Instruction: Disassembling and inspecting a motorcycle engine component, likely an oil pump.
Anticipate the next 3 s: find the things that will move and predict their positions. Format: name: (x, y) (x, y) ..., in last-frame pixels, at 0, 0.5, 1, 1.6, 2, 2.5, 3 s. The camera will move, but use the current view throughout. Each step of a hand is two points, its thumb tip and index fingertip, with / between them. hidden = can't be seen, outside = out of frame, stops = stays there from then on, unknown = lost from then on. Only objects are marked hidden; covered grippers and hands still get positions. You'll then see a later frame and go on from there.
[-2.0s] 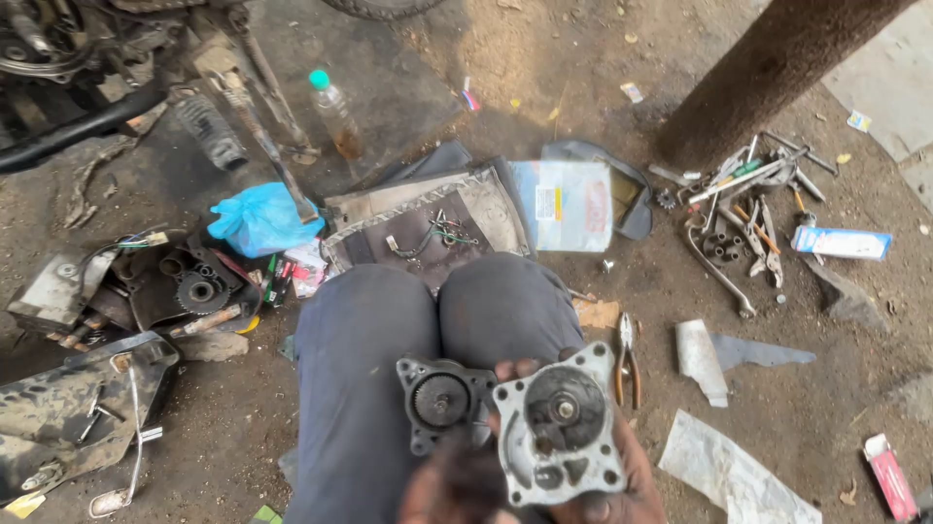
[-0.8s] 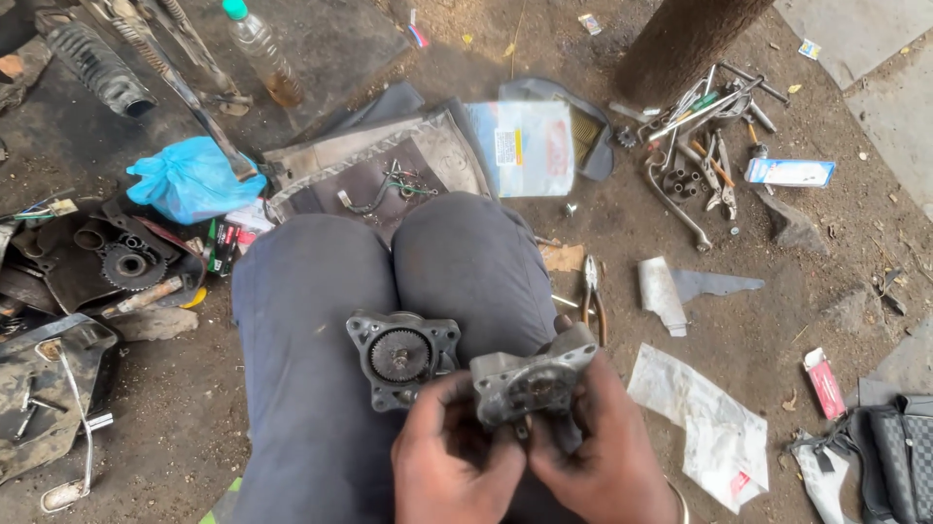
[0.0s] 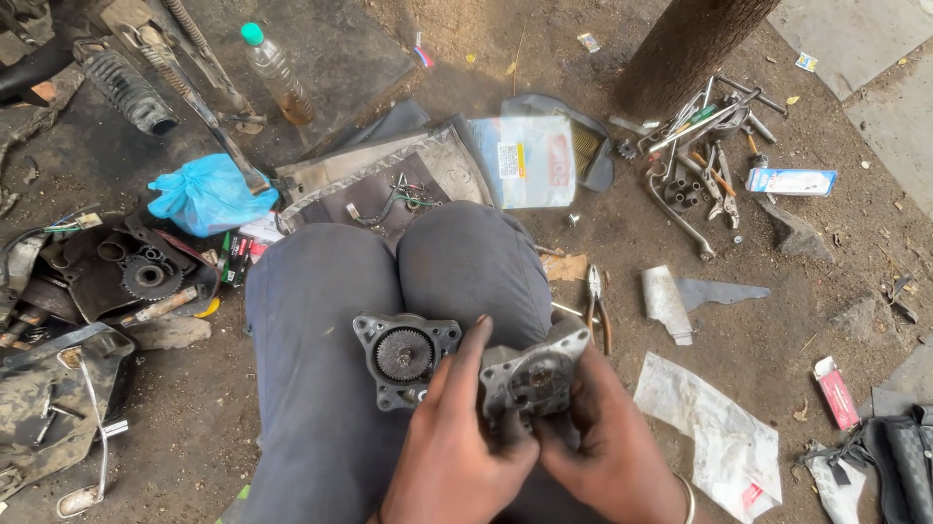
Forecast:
right hand: (536, 433)/(554, 322) (542, 415)/(538, 314) (539, 412)/(537, 325) (533, 408)/(559, 314) (541, 425)/(539, 358) (540, 424)/(544, 349) (538, 422)/(539, 350)

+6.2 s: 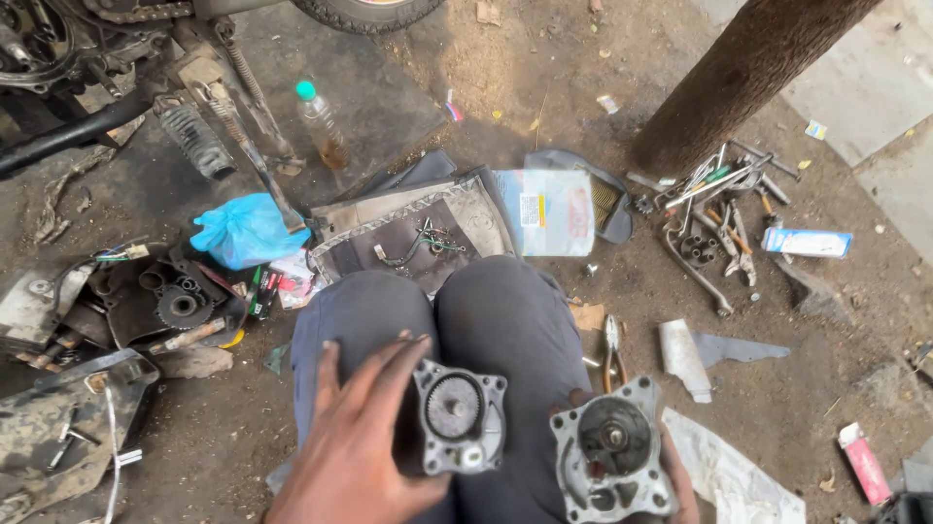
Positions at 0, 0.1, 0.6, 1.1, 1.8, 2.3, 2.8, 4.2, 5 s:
metal housing half with gear: (458, 415) (471, 426) (481, 425) (474, 423) (454, 408) (474, 440) (477, 436) (415, 386) (439, 396)
metal housing cover: hidden (615, 452) (625, 432) (645, 429) (637, 409) (556, 422) (540, 429) (590, 421) (592, 408)
left hand: (442, 480)/(417, 341) (451, 488)/(429, 347) (482, 498)/(456, 352) (488, 486)/(428, 334) (467, 469)/(415, 337) (493, 521)/(448, 355) (524, 522)/(449, 373) (333, 358)/(422, 330) (366, 383)/(422, 334)

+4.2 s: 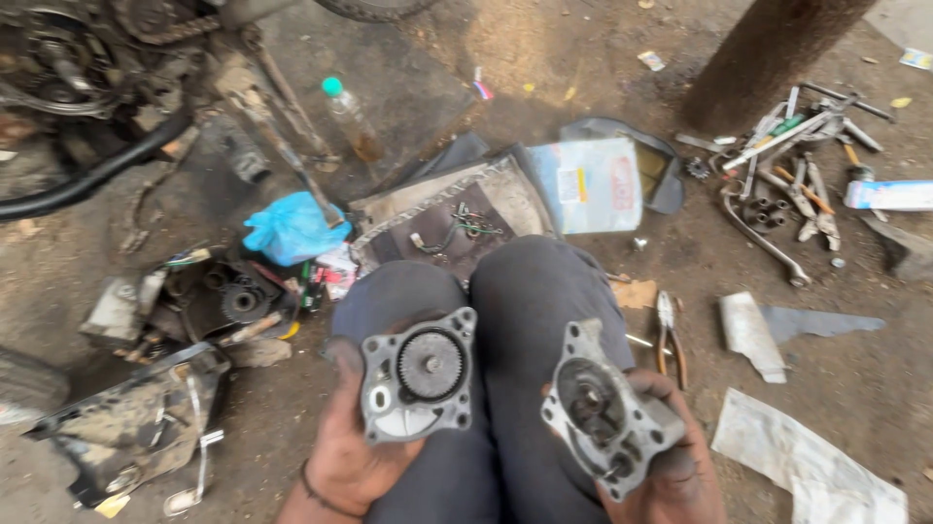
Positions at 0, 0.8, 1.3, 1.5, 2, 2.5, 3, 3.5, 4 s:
metal housing half with gear: (418, 377) (437, 387) (457, 399) (500, 431) (498, 416) (489, 416) (482, 412) (478, 420) (503, 401)
metal housing cover: (606, 412) (607, 399) (563, 416) (560, 417) (553, 413) (544, 406) (558, 399) (577, 408) (573, 405)
left hand: (336, 351)/(431, 321) (360, 376)/(428, 325) (458, 473)/(439, 359) (518, 519)/(470, 394) (517, 514)/(472, 380) (497, 513)/(468, 376) (487, 494)/(450, 373) (454, 477)/(435, 366) (492, 446)/(455, 361)
right hand: (684, 451)/(629, 382) (699, 401)/(603, 358) (614, 447)/(595, 396) (602, 451)/(587, 398) (581, 474)/(573, 408) (566, 480)/(570, 403) (573, 486)/(581, 407) (584, 497)/(599, 423) (580, 496)/(595, 418)

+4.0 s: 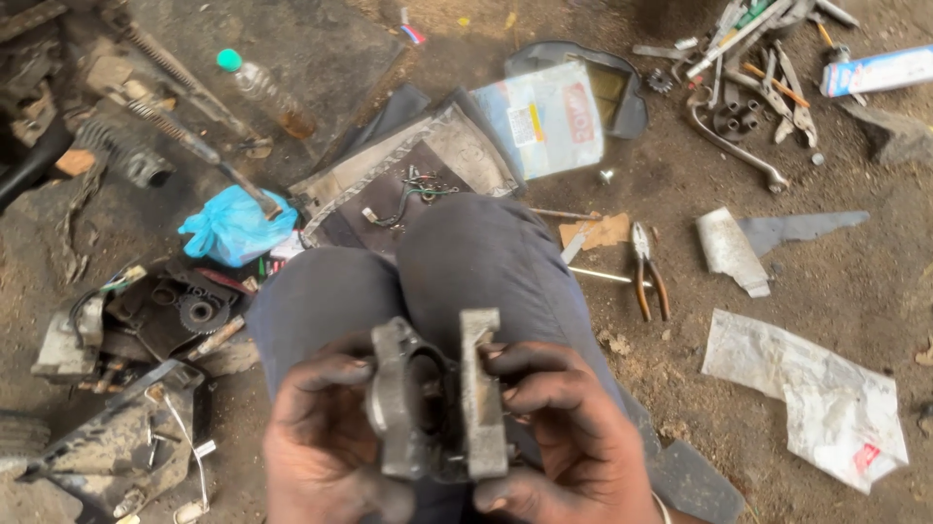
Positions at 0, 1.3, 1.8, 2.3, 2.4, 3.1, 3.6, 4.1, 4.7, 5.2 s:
metal housing half with gear: (410, 402) (423, 432) (423, 439) (423, 431) (422, 430) (408, 423) (416, 408) (422, 401) (424, 388) (461, 386)
metal housing cover: (483, 394) (507, 408) (508, 411) (486, 416) (482, 417) (458, 414) (463, 395) (473, 390) (461, 392) (506, 398)
left hand: (397, 456)/(351, 366) (435, 512)/(392, 379) outside/(390, 388) (444, 519)/(388, 391) (442, 515)/(389, 391) (425, 492)/(386, 377) (440, 473)/(387, 367) (446, 473)/(398, 360) (453, 431)/(400, 348) (457, 455)/(414, 335)
right hand: (494, 496)/(508, 404) (525, 488)/(515, 370) (534, 490)/(499, 389) (515, 502)/(485, 402) (513, 505)/(482, 400) (499, 500)/(459, 390) (500, 476)/(460, 379) (513, 464)/(469, 373) (490, 449)/(462, 365) (547, 367)/(485, 332)

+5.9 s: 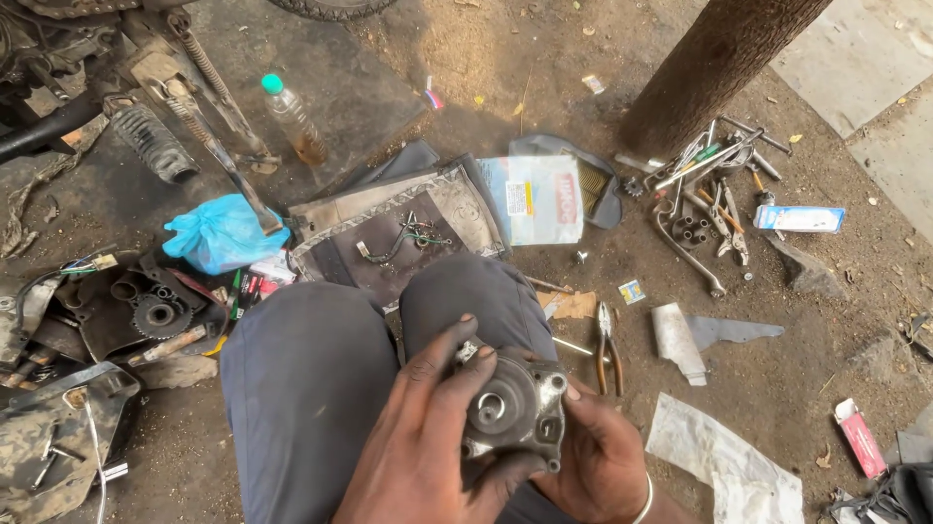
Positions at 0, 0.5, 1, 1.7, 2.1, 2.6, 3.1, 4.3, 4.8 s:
metal housing half with gear: (506, 406) (511, 405) (486, 411) (503, 398) (516, 387) (517, 401) (461, 433) hidden (432, 421)
metal housing cover: (544, 422) (553, 416) (527, 417) (536, 408) (546, 397) (552, 416) (500, 440) hidden (468, 412)
left hand: (535, 467)/(485, 360) (542, 461)/(499, 354) (516, 468)/(476, 366) (524, 451)/(478, 346) (542, 441)/(501, 330) (537, 461)/(503, 344) (487, 485)/(440, 373) unknown
right hand: (569, 391)/(510, 357) (569, 370)/(504, 359) (557, 372)/(492, 353) (556, 355)/(493, 366) (563, 350)/(499, 356) (581, 353)/(504, 359) (529, 376)/(473, 375) (580, 367)/(594, 361) (594, 383)/(601, 387)

